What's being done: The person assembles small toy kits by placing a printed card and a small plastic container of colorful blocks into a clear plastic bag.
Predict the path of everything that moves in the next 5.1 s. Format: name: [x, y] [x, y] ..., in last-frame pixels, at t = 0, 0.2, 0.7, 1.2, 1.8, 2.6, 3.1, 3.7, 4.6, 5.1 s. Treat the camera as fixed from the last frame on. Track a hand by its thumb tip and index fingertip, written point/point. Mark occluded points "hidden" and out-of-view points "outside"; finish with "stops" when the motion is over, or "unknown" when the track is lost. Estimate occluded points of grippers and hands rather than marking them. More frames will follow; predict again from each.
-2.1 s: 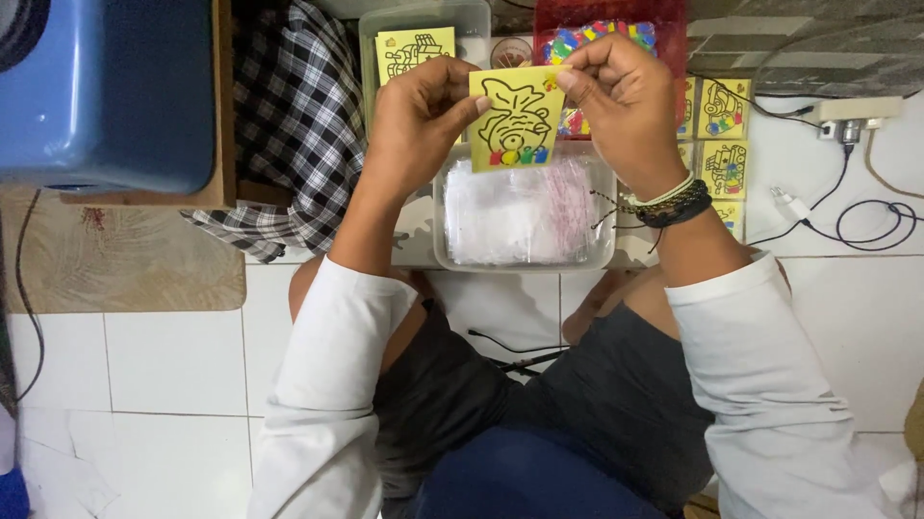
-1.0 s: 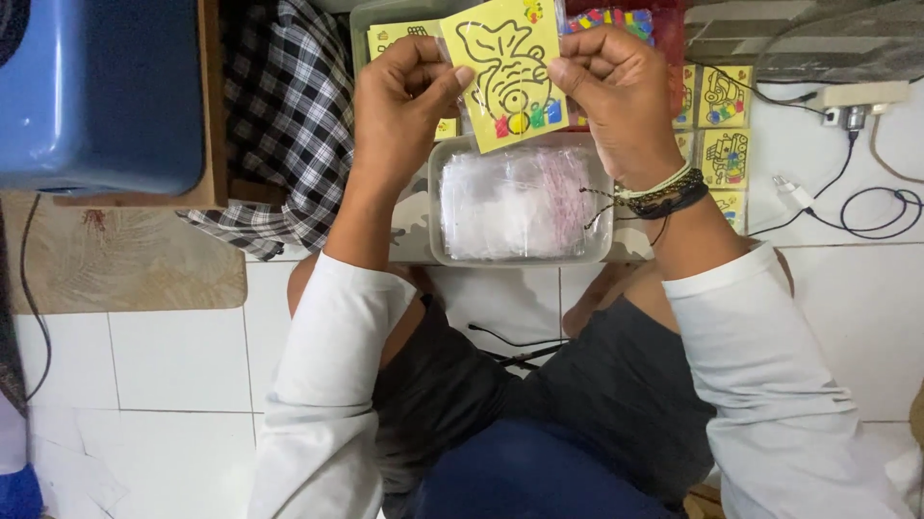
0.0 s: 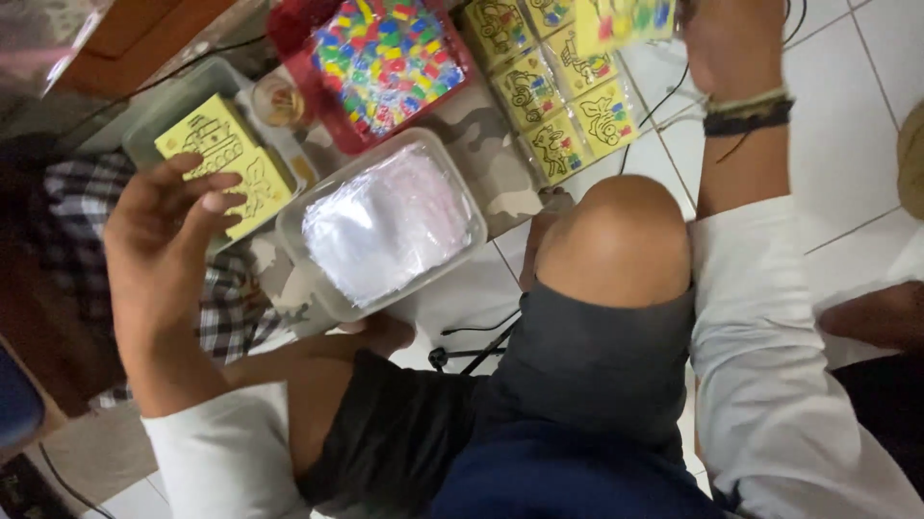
bagged yellow fish card kit with colored pieces: [571, 78] [650, 53] [549, 70] [515, 71] [515, 71] [515, 71] [515, 71] [515, 71] hidden hidden
clear plastic bag: hidden hidden hidden hidden hidden hidden [281, 171] [245, 168] [49, 252] [45, 309]
yellow fish card: [254, 193] [254, 193] [254, 193] [254, 193] [254, 193] [254, 193] [254, 193] [254, 193] [254, 193] [205, 189]
left hand: [217, 207]/[194, 162] [235, 205]/[220, 165] [264, 205]/[250, 169] [328, 229]/[324, 201] [363, 207]/[363, 203] [335, 228]/[337, 209] [309, 228]/[296, 188] [269, 196]/[269, 193] [10, 242]/outside outside

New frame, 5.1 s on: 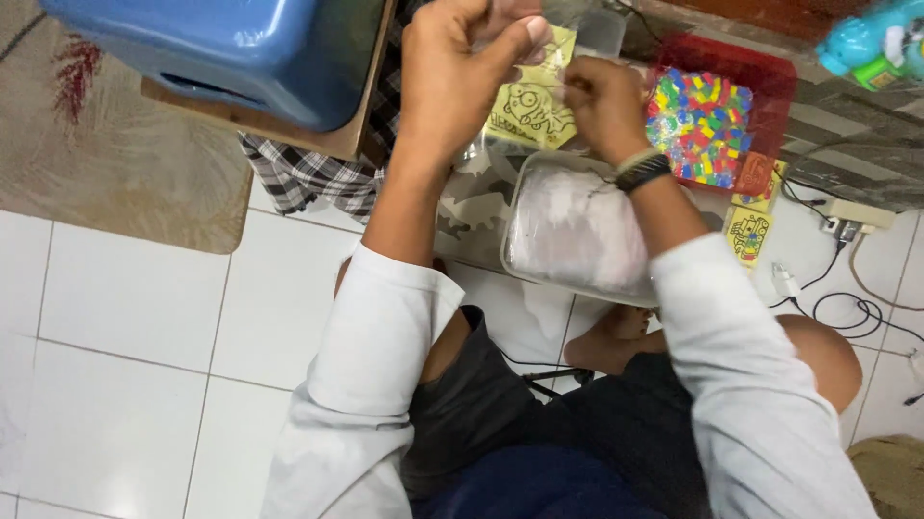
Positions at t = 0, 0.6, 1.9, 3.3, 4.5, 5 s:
clear plastic bag: [487, 112] [626, 130] hidden hidden hidden hidden
yellow fish card: [533, 111] [862, 61] [762, 100] [641, 135] [670, 132] [667, 145]
small pack of colorful blocks: hidden hidden hidden hidden [817, 132] [826, 98]
left hand: [536, 31]/[534, 20] [642, 102]/[641, 99] [689, 151]/[683, 143] [628, 128]/[638, 116] [656, 126]/[664, 112] [661, 144]/[669, 125]
right hand: [565, 93]/[565, 83] [825, 95]/outside [799, 108]/[857, 68] [726, 133]/[718, 119] [784, 146]/[808, 135] [816, 109]/[824, 90]

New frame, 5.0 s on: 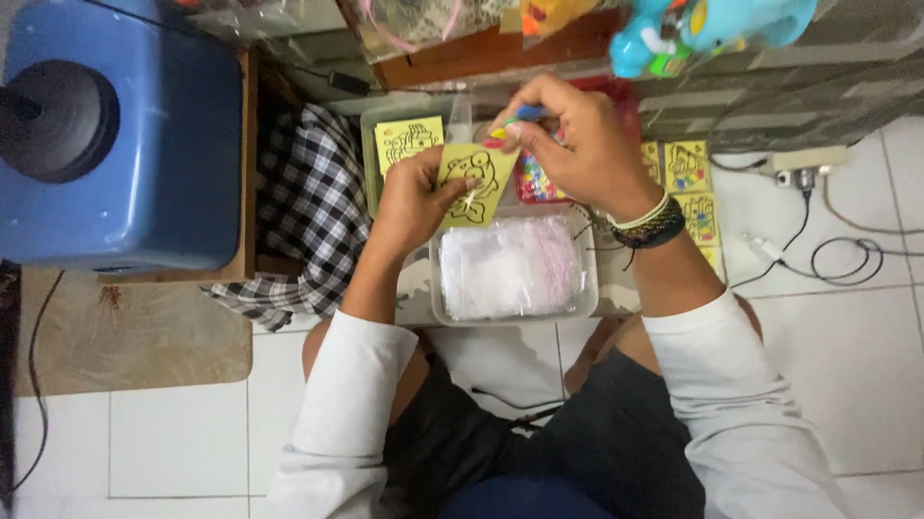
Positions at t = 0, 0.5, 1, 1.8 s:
yellow fish card: [471, 185] [483, 184] [485, 189] [408, 146]
small pack of colorful blocks: [515, 123] [514, 124] [511, 136] [404, 126]
left hand: [470, 185]/[469, 170] [479, 188]/[476, 180] [483, 194]/[483, 180] [409, 139]/[405, 123]

